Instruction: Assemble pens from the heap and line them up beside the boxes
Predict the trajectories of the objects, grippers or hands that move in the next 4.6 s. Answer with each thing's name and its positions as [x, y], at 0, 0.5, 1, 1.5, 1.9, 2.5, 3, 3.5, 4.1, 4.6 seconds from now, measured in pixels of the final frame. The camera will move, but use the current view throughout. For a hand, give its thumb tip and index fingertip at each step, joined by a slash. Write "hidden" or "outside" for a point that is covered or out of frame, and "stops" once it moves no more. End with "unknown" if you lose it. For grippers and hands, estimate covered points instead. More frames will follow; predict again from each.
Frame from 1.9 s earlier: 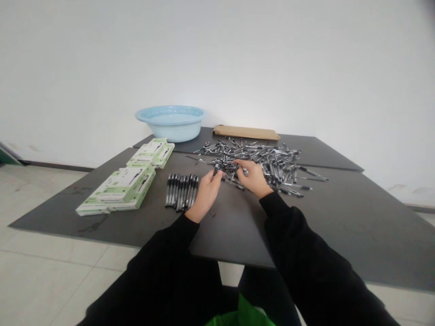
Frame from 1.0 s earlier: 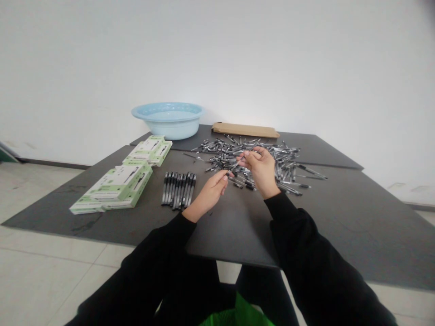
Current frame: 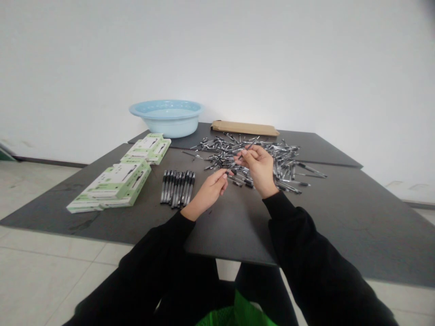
thin pen refill: [245, 151] [229, 161] hidden hidden hidden hidden hidden hidden hidden hidden
small pen tip: hidden hidden hidden hidden hidden hidden [246, 166] [237, 168] [236, 172] [233, 176]
left hand: [229, 175]/[233, 178] [226, 171]/[226, 179] [221, 170]/[225, 174] [221, 172]/[225, 175] [223, 172]/[226, 177] [225, 174]/[228, 179] [227, 177]/[231, 183] [230, 182]/[230, 190] [231, 182]/[230, 190] [230, 181]/[233, 188]
right hand: [243, 149]/[246, 149] [230, 158]/[230, 158] [256, 167]/[251, 166] [247, 172]/[245, 172] [244, 173]/[244, 174] [243, 173]/[244, 175] [245, 167]/[246, 171] [239, 171]/[237, 170] [237, 175]/[236, 174] [234, 178]/[233, 178]

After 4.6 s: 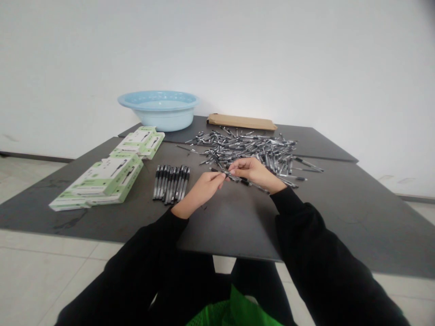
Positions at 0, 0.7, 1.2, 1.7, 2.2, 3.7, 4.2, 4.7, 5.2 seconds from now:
left hand: [226, 176]/[229, 183] [229, 174]/[228, 178] [229, 174]/[223, 176] [222, 167]/[225, 178] [225, 171]/[224, 174] [225, 172]/[226, 181] [221, 169]/[222, 176] [221, 172]/[224, 177] [222, 174]/[223, 180]
right hand: [230, 173]/[229, 173] [228, 165]/[230, 170] [234, 157]/[236, 162] [233, 158]/[233, 163] [232, 159]/[232, 163] [229, 161]/[231, 168] [233, 157]/[231, 159] [236, 165]/[233, 164] [238, 160]/[234, 161]

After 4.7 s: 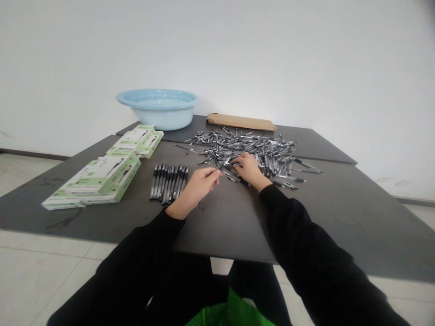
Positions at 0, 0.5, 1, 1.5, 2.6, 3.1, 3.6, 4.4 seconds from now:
clear pen barrel with black grip: [213, 173] [213, 173] [214, 175] [215, 175] [216, 171] [164, 169] [166, 175] hidden
clear and black pen cap: hidden [232, 160] [235, 157] [230, 164] [224, 164] [168, 161] hidden hidden
left hand: [220, 173]/[223, 177] [221, 174]/[222, 180] [222, 176]/[220, 185] [222, 175]/[220, 184] [219, 173]/[215, 183] [166, 171]/[163, 179] [173, 175]/[167, 181] [185, 173]/[177, 164]
right hand: [235, 165]/[232, 164] [237, 160]/[233, 162] [235, 153]/[233, 151] [233, 157]/[233, 156] [227, 160]/[227, 159] [228, 166]/[226, 170] [229, 172]/[224, 175] [228, 174]/[224, 174]

